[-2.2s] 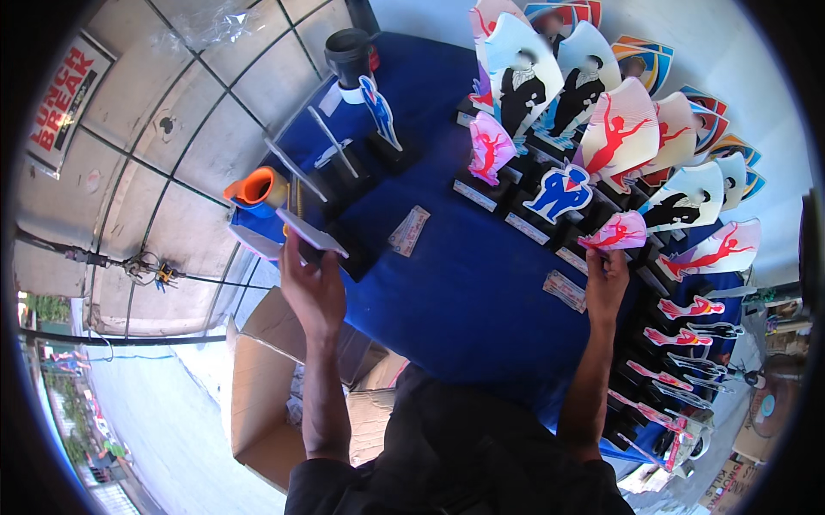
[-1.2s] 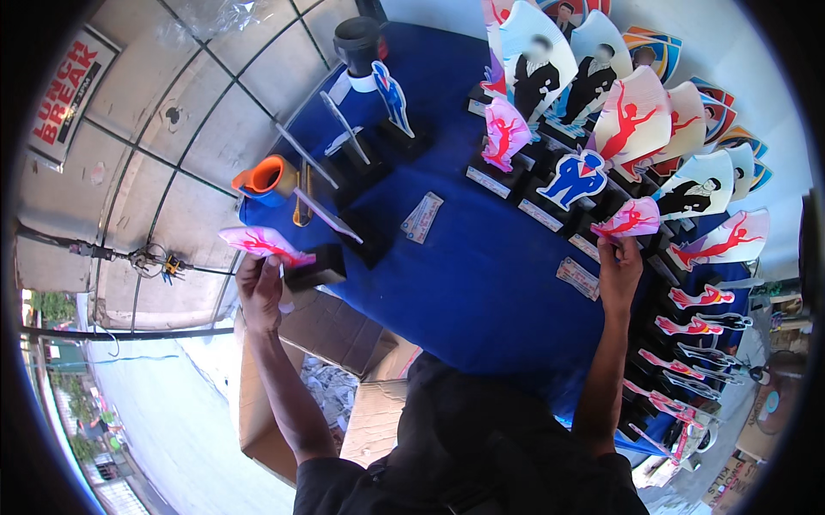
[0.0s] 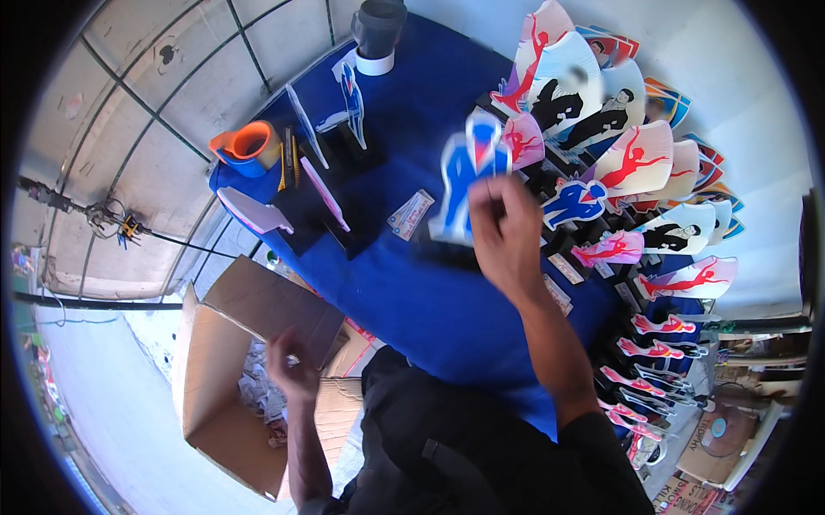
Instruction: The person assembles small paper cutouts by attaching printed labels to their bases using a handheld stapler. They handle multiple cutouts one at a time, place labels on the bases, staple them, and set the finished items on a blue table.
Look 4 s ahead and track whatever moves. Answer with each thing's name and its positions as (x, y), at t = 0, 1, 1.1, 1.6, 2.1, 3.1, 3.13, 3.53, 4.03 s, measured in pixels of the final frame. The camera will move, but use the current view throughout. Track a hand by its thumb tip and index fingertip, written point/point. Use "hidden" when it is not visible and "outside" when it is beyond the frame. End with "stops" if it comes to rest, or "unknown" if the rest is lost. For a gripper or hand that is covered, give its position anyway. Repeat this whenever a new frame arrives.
blue suit man trophy: (469, 178) (486, 294) stops
printed label: hidden (437, 221) (474, 279) (489, 326) (492, 320) (487, 329) stops
left hand: (295, 345)/(295, 330) (413, 243)/(414, 236) (440, 283)/(445, 278) (476, 331)/(486, 316) (477, 331)/(486, 316) (473, 344)/(484, 327) stops
right hand: (472, 201)/(474, 200) (496, 312)/(503, 299) (498, 311)/(501, 298) (494, 331)/(504, 316) (495, 335)/(506, 314) (492, 346)/(499, 325) (492, 346)/(498, 326) (493, 344)/(498, 321) (491, 347)/(494, 328)

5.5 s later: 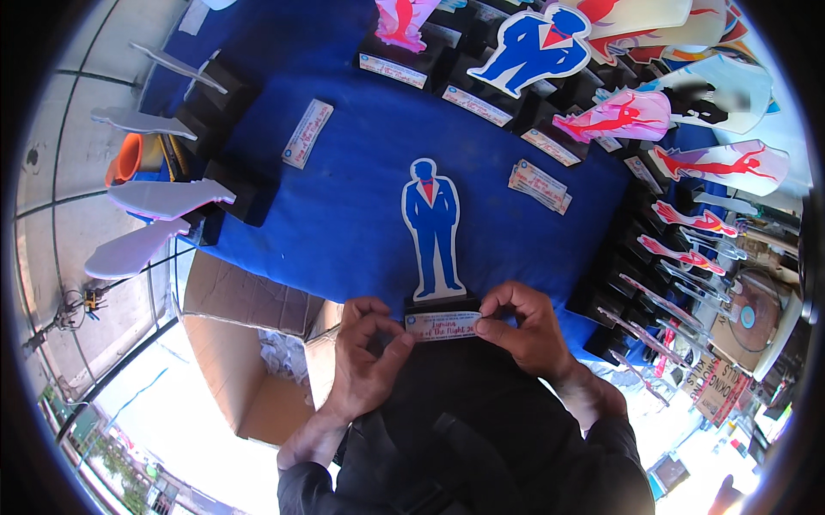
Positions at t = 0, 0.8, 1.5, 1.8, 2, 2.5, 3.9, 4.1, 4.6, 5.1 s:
blue suit man trophy: (432, 225) (432, 225) (432, 225) (432, 225) (432, 225) (432, 225) (432, 225) (432, 225) (428, 241) (607, 270)
printed label: (442, 326) (445, 321) (444, 322) (444, 322) (444, 322) (445, 322) (441, 318) (429, 313) (445, 323) (521, 267)
left hand: (411, 338)/(402, 336) (415, 333)/(404, 336) (414, 333)/(406, 338) (415, 332)/(406, 338) (415, 333)/(406, 337) (414, 335)/(406, 338) (422, 345)/(414, 284) (428, 344)/(415, 282) (428, 345)/(413, 288) (459, 309)/(455, 267)
right hand: (477, 326)/(483, 315) (477, 316)/(493, 277) (477, 322)/(492, 281) (476, 325)/(491, 284) (476, 325)/(490, 284) (475, 325)/(489, 285) (445, 314)/(474, 282) (417, 319)/(461, 282) (436, 329)/(454, 280) (568, 235)/(576, 237)

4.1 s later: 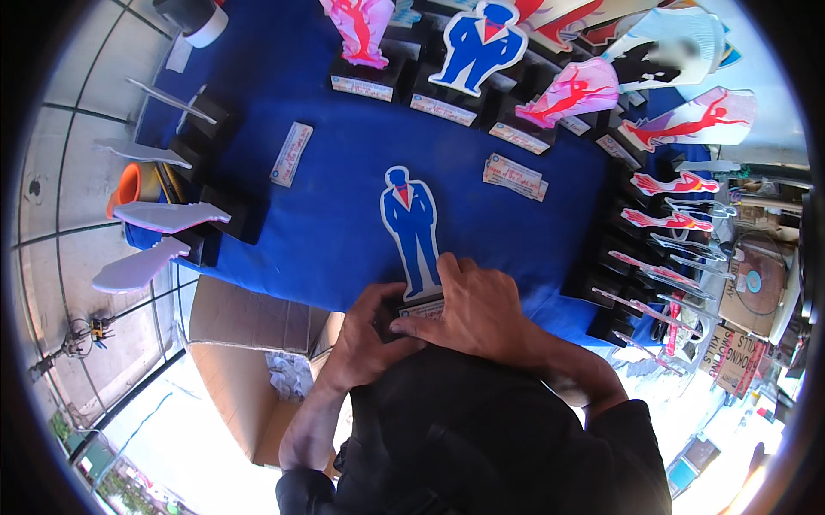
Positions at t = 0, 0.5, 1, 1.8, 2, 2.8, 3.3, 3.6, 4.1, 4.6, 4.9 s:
blue suit man trophy: (410, 228) (407, 235) (580, 241) (641, 146) stops
printed label: (420, 310) (436, 318) (504, 255) (584, 170) stops
red gown woman trophy: (674, 184) (674, 184) (674, 184) (674, 184) (674, 184) (664, 195) (692, 206) (765, 193) (718, 169) (698, 121) (699, 117)
left hand: (425, 345)/(406, 286) (426, 346)/(405, 292) (451, 307)/(442, 266) (458, 298)/(439, 256) (508, 315)/(498, 233) (554, 296)/(581, 215) (572, 306)/(577, 216) (591, 305)/(594, 208) (604, 301)/(643, 230) (613, 296)/(643, 240) (612, 291)/(642, 238)
right hand: (412, 321)/(452, 281) (431, 328)/(444, 280) (547, 219)/(555, 219) (550, 253)/(584, 220) (617, 400)/(637, 389) (678, 192)/(669, 184) (707, 207)/(697, 190) (788, 198)/(791, 178) (732, 166)/(724, 152) (707, 122)/(704, 99) (703, 193)/(704, 164)

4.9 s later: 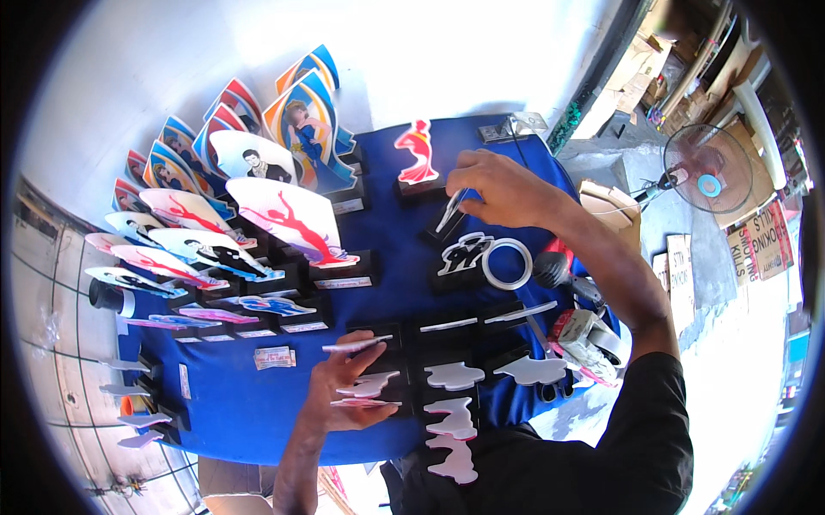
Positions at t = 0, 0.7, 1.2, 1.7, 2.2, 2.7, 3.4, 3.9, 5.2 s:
bunch of three red gown trophies: (366, 382) (349, 372) (346, 367) (315, 375) (355, 350) (411, 220) (436, 212) (442, 229) (442, 229)
black suit man trophy: (451, 210) (483, 190) (505, 126) stops
black suit man trophy: (464, 254) (472, 215) (495, 162) stops
black suit man trophy: (521, 312) (521, 312) (521, 312) (521, 312) (521, 312) (525, 216) (530, 204) stops
black suit man trophy: (531, 370) (531, 370) (531, 370) (531, 370) (531, 370) (531, 370) (541, 301) (533, 275) (533, 275)
black suit man trophy: (449, 323) (449, 323) (449, 323) (449, 323) (449, 323) (449, 323) (449, 323) (433, 303) (522, 325)
black suit man trophy: (454, 376) (454, 376) (454, 376) (454, 376) (454, 376) (454, 376) (454, 376) (441, 392) (533, 356)
pair of red gown trophies: (451, 438) (451, 438) (451, 438) (451, 438) (451, 438) (451, 438) (451, 438) (447, 441) (543, 402)
white tape roll: (507, 264) (507, 264) (507, 264) (537, 187) (558, 193) stops
left hand: (393, 406)/(383, 349) (382, 388)/(362, 352) (374, 384)/(356, 350) (339, 386)/(338, 368) (395, 350)/(363, 324) (427, 224)/(384, 205) (456, 248)/(440, 217) (419, 337)/(414, 299) (283, 363)/(281, 334)
right hand: (461, 232)/(450, 196) (492, 188)/(484, 175) (517, 154)/(521, 140) (555, 184)/(563, 180) (547, 285)/(525, 245) (532, 218)/(536, 207) (556, 323)/(544, 298) (466, 451)/(448, 423) (525, 408)/(548, 375)

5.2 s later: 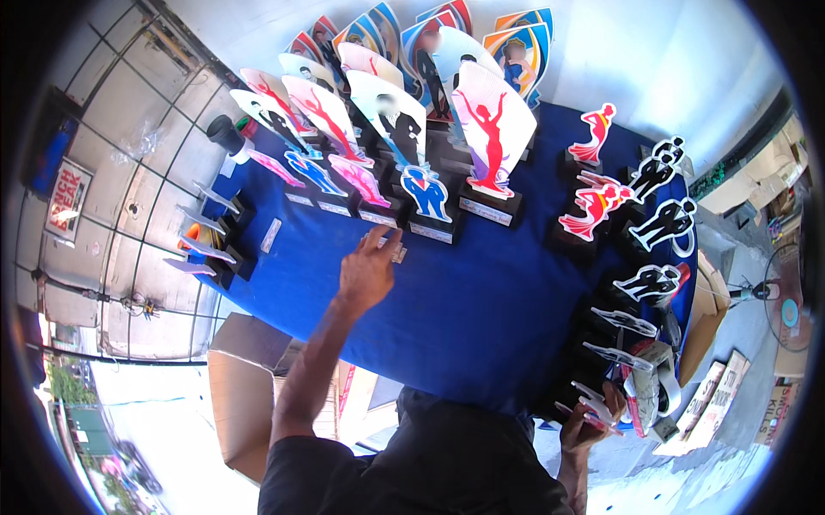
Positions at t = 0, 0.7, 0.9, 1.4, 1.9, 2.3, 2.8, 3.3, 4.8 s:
pink dancer trophy: (206, 248) (206, 248) (206, 248) (206, 248) (206, 248) (206, 248) (206, 248) (206, 248) (281, 201)
stack of printed labels: (393, 251) (401, 265) (404, 282) (396, 290) (399, 291) (393, 301) (368, 320) stops
stack of printed labels: (271, 236) (271, 236) (271, 236) (281, 227) (285, 233) (314, 287) (296, 294) stops
pair of red gown trophies: (594, 407) (612, 403) (611, 405) (599, 404) stops
left hand: (384, 259)/(398, 232) (397, 277)/(399, 263) (401, 295)/(406, 274) (288, 241)/(281, 232) (288, 245)/(283, 238) (314, 298)/(317, 281) (261, 291)/(246, 274) (220, 270)/(207, 256) (219, 269)/(211, 264)
right hand: (573, 408)/(607, 388) (580, 409)/(620, 409) (565, 421)/(612, 422) (428, 330)/(423, 304) (411, 298)/(403, 281) (399, 310)/(394, 296) (367, 316)/(356, 299) (245, 279)/(233, 265) (301, 216)/(291, 216)

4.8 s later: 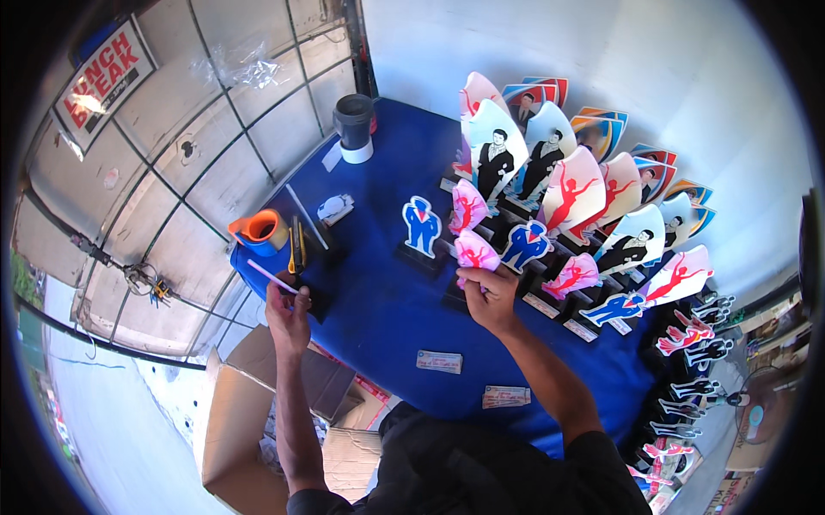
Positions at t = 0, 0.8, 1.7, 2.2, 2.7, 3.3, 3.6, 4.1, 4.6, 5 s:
pink dancer trophy: (273, 277) (515, 300) (597, 335) stops
blue suit man trophy: (420, 225) (420, 225) (420, 225) (420, 225) (420, 225) (420, 225) (418, 219) (389, 268) (401, 297) (401, 297)
blue suit man trophy: (307, 216) (307, 216) (511, 352) (548, 296) stops
printed label: hidden hidden hidden hidden hidden hidden hidden (466, 358) (456, 381) (445, 371)
left hand: (304, 285)/(289, 272) (451, 303)/(434, 281) (528, 367)/(509, 330) (551, 325)/(518, 278) (370, 310)/(380, 294) (403, 247)/(398, 215) (404, 241)/(400, 221) (379, 286)/(377, 284) (440, 378)/(449, 363) (439, 382)/(442, 367)
right hand: (468, 271)/(460, 268) (500, 330)/(503, 316) (577, 343)/(579, 333) (592, 346)/(596, 341) (516, 383)/(525, 373) (454, 360)/(460, 345) (454, 362)/(463, 354) (479, 361)/(481, 356) (468, 381)/(470, 375) (458, 379)/(446, 363)

